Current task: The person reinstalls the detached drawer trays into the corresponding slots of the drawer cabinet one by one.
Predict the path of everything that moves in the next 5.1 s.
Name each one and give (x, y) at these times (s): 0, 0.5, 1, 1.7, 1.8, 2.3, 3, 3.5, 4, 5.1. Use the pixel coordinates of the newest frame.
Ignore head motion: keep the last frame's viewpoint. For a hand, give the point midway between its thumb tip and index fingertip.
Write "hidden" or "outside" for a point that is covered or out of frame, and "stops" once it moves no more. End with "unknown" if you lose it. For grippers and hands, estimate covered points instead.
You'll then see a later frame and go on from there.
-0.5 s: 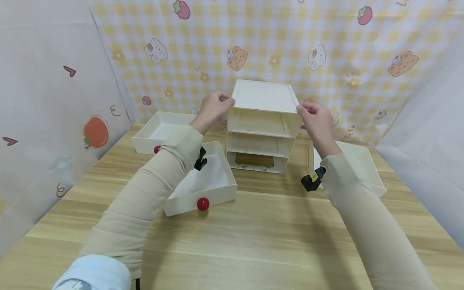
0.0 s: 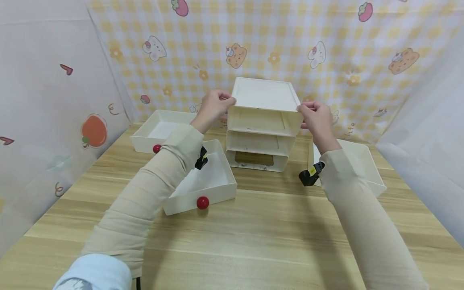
cream three-tier drawer cabinet: (262, 125) (263, 125) (265, 127) (271, 132) (272, 133) (274, 137) stops
left hand: (231, 99) (230, 100) (233, 101) (237, 107) (238, 107) (240, 110) (239, 111) (240, 110) (239, 111) (221, 118)
right hand: (297, 106) (297, 108) (303, 111) (312, 119) (314, 120) (318, 126) (318, 126) (316, 125) stops

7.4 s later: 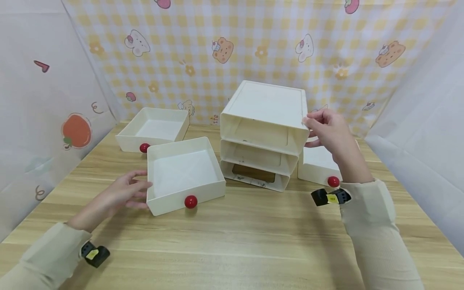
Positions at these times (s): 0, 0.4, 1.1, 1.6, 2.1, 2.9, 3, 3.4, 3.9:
cream drawer tray with red knob: (185, 175) (185, 175) (180, 177) (176, 181) (174, 190) (182, 201) (184, 202) (201, 207) (231, 216)
left hand: (146, 179) (144, 177) (141, 179) (133, 181) (131, 188) (137, 194) (140, 195) (161, 196) (191, 198)

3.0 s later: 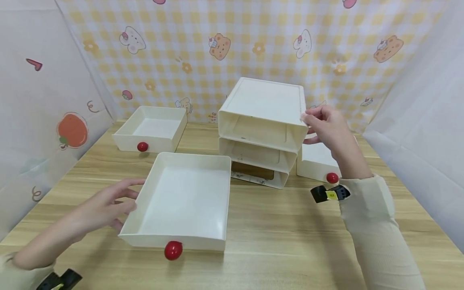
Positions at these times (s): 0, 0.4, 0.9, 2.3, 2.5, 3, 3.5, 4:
cream drawer tray with red knob: (182, 201) (200, 207) (230, 216) (243, 210) (244, 210) (245, 208) (245, 207) (247, 201)
left hand: (138, 194) (159, 195) (189, 197) (204, 194) (205, 195) (205, 193) (206, 192) (209, 186)

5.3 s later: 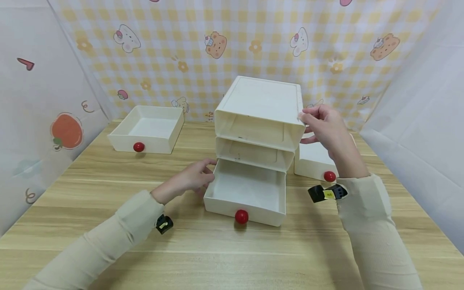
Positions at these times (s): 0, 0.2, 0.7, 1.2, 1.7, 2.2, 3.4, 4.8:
cream drawer tray with red knob: (247, 187) (247, 187) (246, 187) (246, 188) (246, 188) (246, 188) (248, 179) (252, 172)
left hand: (212, 170) (212, 170) (211, 170) (208, 179) (219, 219) (229, 238) (235, 212) (242, 189)

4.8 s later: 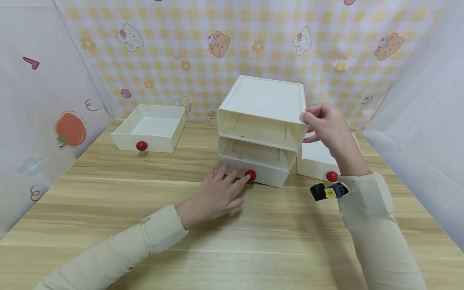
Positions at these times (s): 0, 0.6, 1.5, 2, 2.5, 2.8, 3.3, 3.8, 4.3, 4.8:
cream drawer tray with red knob: (150, 128) (150, 128) (150, 128) (150, 128) (150, 128) (150, 128) (152, 127) (153, 128) (160, 134) (169, 135)
left hand: (244, 188) (242, 187) (243, 188) (240, 187) (202, 165) (167, 140) (123, 129) (113, 127) (125, 135) (137, 141)

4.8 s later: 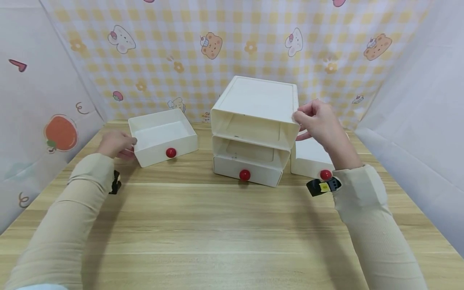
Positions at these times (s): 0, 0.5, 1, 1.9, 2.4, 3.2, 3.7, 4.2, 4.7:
cream drawer tray with red knob: (162, 137) (163, 137) (161, 137) (156, 145) (153, 161) (162, 178) (179, 185) (213, 193) (233, 199)
left hand: (130, 144) (130, 146) (129, 145) (115, 154) (105, 171) (107, 186) (128, 187) (162, 190) (180, 190)

